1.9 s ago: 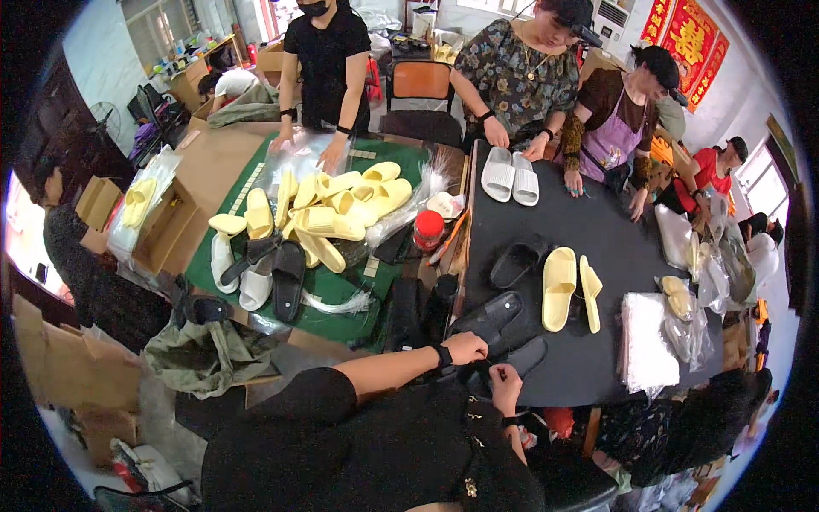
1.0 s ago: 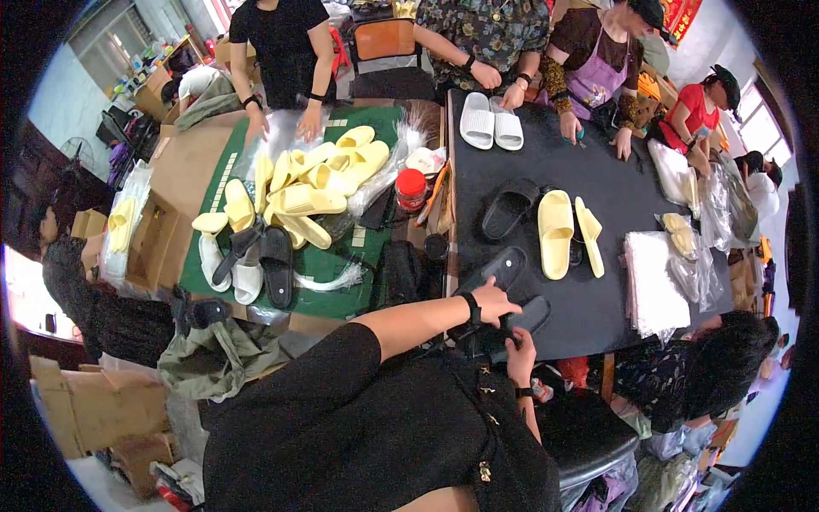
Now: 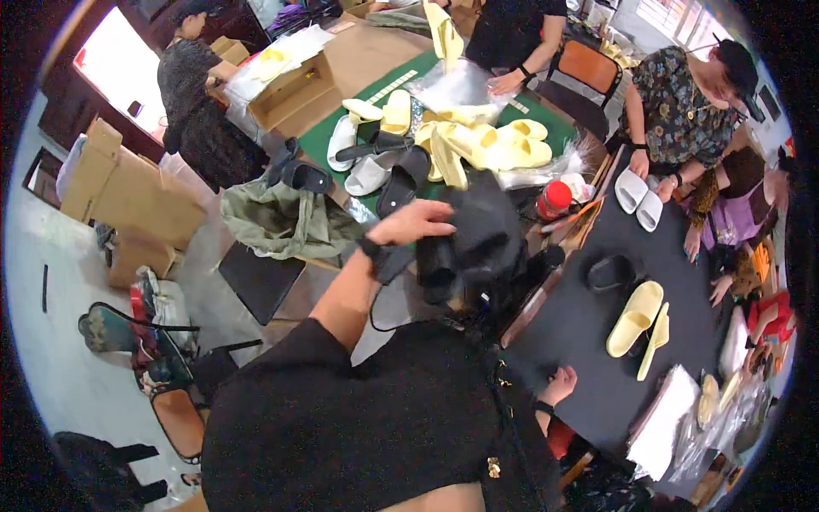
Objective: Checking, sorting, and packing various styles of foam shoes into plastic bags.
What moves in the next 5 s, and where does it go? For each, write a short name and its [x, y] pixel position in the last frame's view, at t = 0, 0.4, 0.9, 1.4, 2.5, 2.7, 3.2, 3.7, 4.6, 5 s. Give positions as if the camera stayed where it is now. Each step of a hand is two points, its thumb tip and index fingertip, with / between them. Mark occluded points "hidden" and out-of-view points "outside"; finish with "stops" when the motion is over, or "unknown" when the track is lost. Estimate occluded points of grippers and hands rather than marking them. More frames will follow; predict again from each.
pair of black foam slippers: [471, 237] [381, 203] [386, 130] stops
yellow foam slipper: [635, 319] [635, 319] [635, 319] [635, 319] [635, 319] [642, 316] [594, 296] [546, 298] [564, 312] [565, 314]
yellow foam slipper: [655, 339] [655, 339] [655, 339] [655, 339] [655, 339] [655, 339] [561, 349] [561, 347] [572, 345] [572, 345]
left hand: [454, 233]/[454, 222] [369, 204]/[361, 196] [422, 214]/[425, 210] [428, 266]/[427, 267] [490, 313]/[484, 312] [479, 310]/[475, 310] [501, 318]/[500, 320] [531, 311]/[542, 295] [573, 364]/[590, 358] [568, 335]/[557, 341]
right hand: [560, 373]/[568, 369] [558, 369]/[563, 365] [553, 374]/[559, 369] [542, 380]/[549, 374] [628, 339]/[622, 326] [647, 322]/[645, 317] [588, 355]/[572, 360] [566, 351]/[555, 356] [656, 403]/[649, 385] [639, 384]/[636, 377]

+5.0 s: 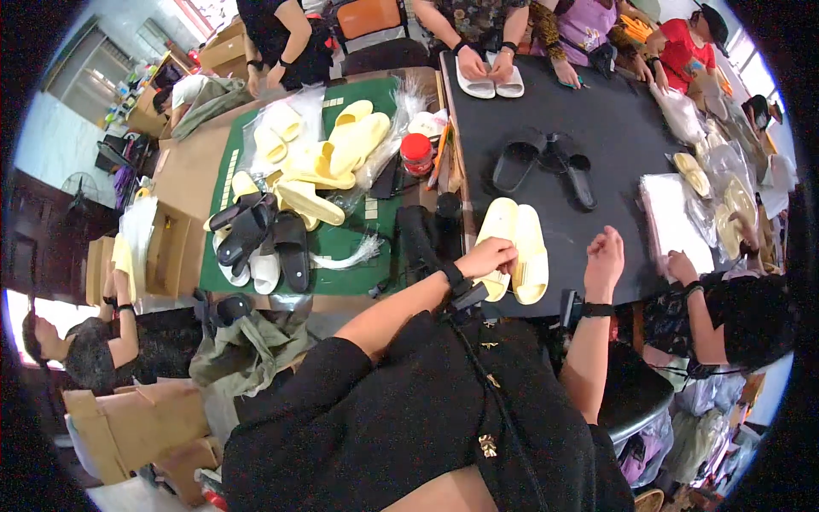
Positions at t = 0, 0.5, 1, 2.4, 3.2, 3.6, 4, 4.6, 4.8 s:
left hand: [516, 253]/[512, 265] [508, 223]/[500, 231] [512, 209]/[504, 213] [510, 224]/[502, 221] [472, 261]/[480, 259] [475, 286]/[476, 285] [500, 290]/[492, 287] [520, 294]/[515, 303] [525, 296]/[521, 303]
right hand: [615, 234]/[607, 229] [538, 220]/[537, 197] [547, 215]/[547, 213] [547, 216]/[547, 214] [530, 236]/[530, 236] [528, 245]/[528, 243] stops

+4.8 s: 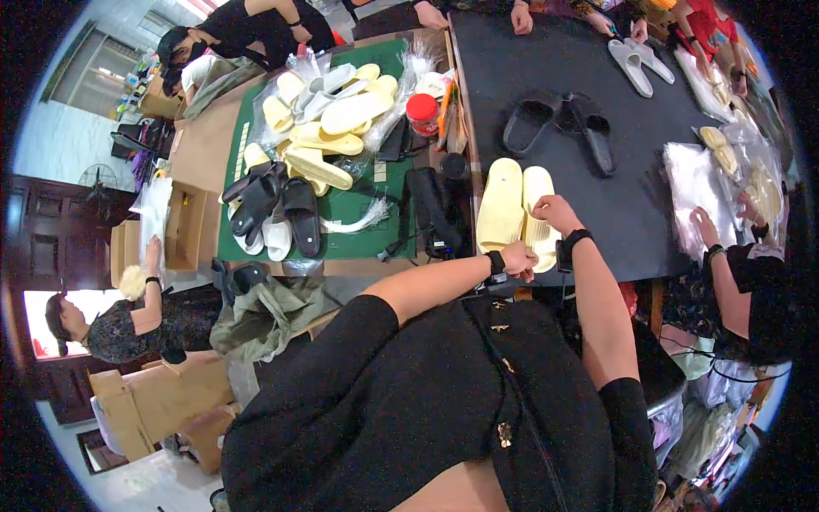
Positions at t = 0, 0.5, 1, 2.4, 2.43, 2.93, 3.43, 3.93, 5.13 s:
left hand: [538, 263]/[534, 271] [537, 266]/[536, 275] [516, 243]/[515, 257] [510, 216]/[513, 223] [510, 218]/[512, 225] [512, 244]/[510, 249] [502, 239]/[502, 241] stops
right hand: [537, 212]/[538, 211] [539, 214]/[538, 210] [523, 248]/[518, 244] [531, 233]/[533, 234] [530, 234]/[532, 235] [519, 239]/[522, 238] [520, 238]/[523, 239] [518, 235]/[518, 227] [522, 230]/[520, 231]

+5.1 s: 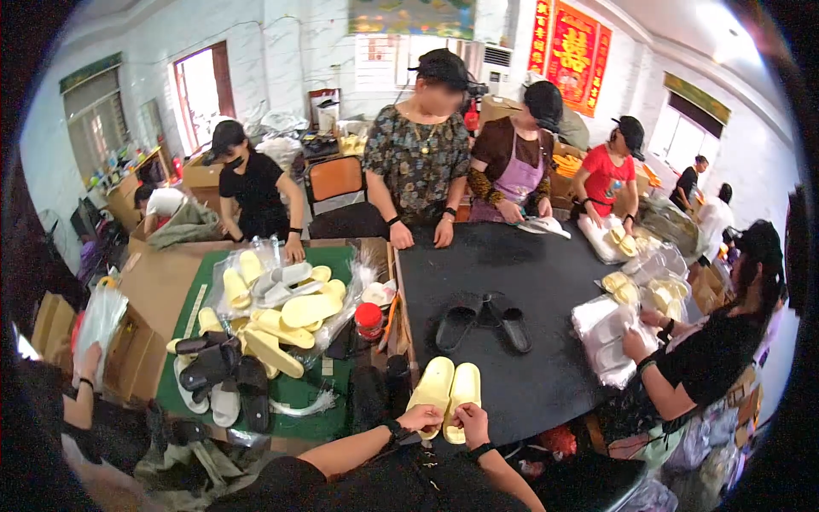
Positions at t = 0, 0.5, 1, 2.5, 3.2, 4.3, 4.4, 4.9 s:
right hand: [458, 410]/[456, 411] [452, 407]/[448, 406] [451, 412]/[450, 411] [443, 416]/[445, 418] stops

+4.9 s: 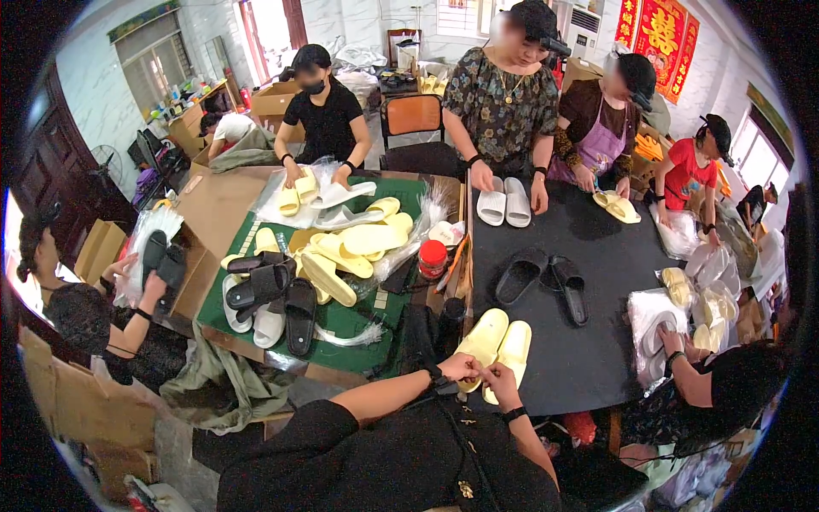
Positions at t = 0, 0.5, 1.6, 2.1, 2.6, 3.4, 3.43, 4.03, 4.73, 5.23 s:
yellow foam slipper: [481, 342] [481, 342] [477, 351] [486, 358] [294, 312] [225, 317] stops
yellow foam slipper: [511, 356] [511, 356] [510, 365] [532, 326] [290, 275] [260, 350] stops
white foam slipper: hidden hidden [547, 318] [547, 318] [547, 318] [517, 369] [517, 374] [525, 378] [534, 372] [519, 377]
white foam slipper: hidden hidden [579, 317] [579, 317] [579, 317] [540, 323] [537, 326] [531, 342] [532, 337] [505, 344]
left hand: [478, 373]/[476, 372] [479, 366]/[477, 367] [495, 378]/[502, 366] [500, 332]/[503, 322] [277, 296]/[273, 290] [367, 342]/[370, 333] [368, 340]/[370, 331] [493, 348]/[505, 337] [524, 352]/[538, 341] [511, 363]/[517, 353]
right hand: [483, 370]/[485, 375] [486, 370]/[486, 373] [585, 407]/[577, 410] [563, 407]/[555, 408] [557, 370]/[550, 371] [524, 369]/[522, 375] [523, 378]/[522, 385] [522, 391]/[522, 395] [530, 388]/[530, 390] [529, 386]/[530, 386]

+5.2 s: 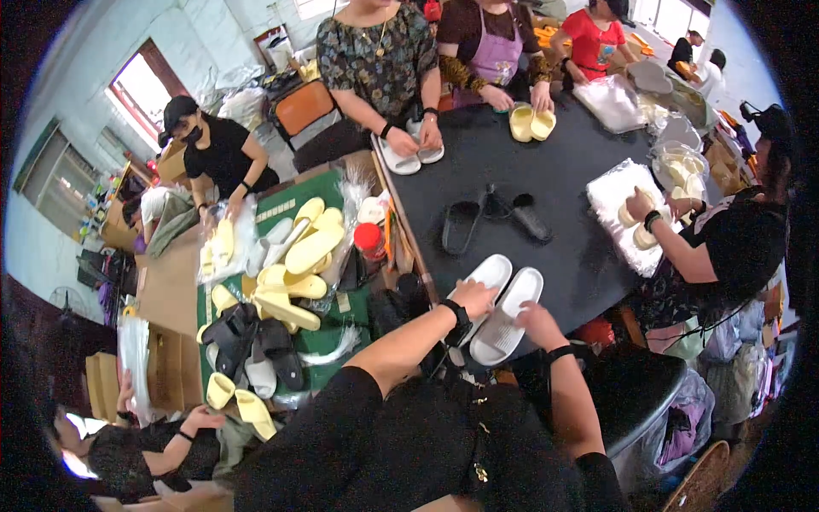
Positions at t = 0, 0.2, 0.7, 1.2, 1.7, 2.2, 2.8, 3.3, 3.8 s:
left hand: [491, 308]/[493, 295] [508, 280]/[510, 273] [479, 261]/[482, 265] [458, 281]/[458, 274] [439, 313]/[441, 309] stops
right hand: [520, 322]/[521, 321] [530, 296]/[532, 300] [536, 280]/[536, 282] [544, 271]/[542, 275] [554, 278]/[549, 278] [546, 284]/[541, 286] [552, 285]/[548, 286] [548, 286]/[545, 287] [520, 280]/[520, 282]

